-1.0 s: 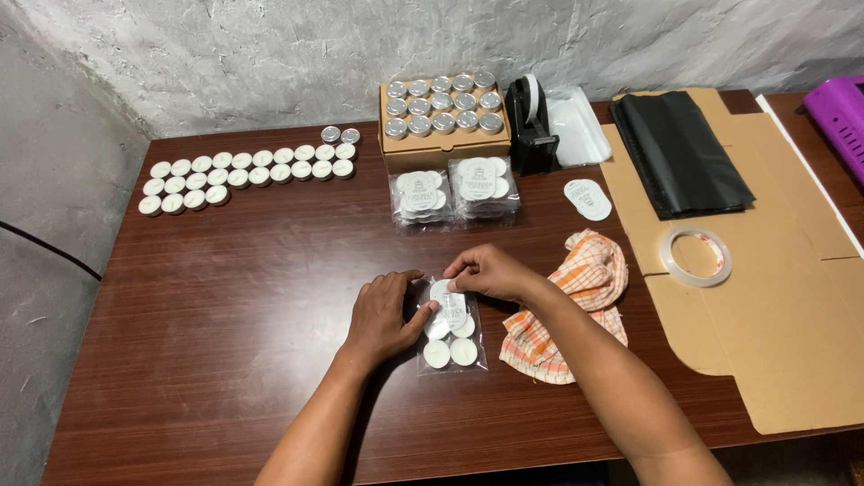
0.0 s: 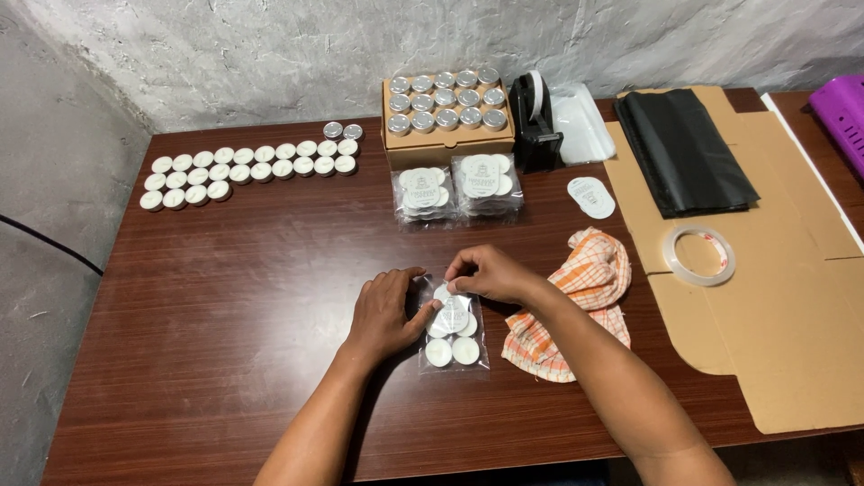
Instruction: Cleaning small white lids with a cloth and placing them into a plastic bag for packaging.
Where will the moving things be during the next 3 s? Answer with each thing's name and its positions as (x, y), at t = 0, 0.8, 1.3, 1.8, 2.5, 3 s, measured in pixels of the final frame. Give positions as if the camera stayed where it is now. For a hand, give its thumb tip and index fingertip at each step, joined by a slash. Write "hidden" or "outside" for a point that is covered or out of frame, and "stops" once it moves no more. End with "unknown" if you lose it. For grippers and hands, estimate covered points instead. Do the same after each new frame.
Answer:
white oval printed label: (451, 309) (449, 319) (450, 321) (453, 325) (455, 333) (454, 338)
left hand: (435, 303)/(421, 272) (427, 321)/(422, 265) stops

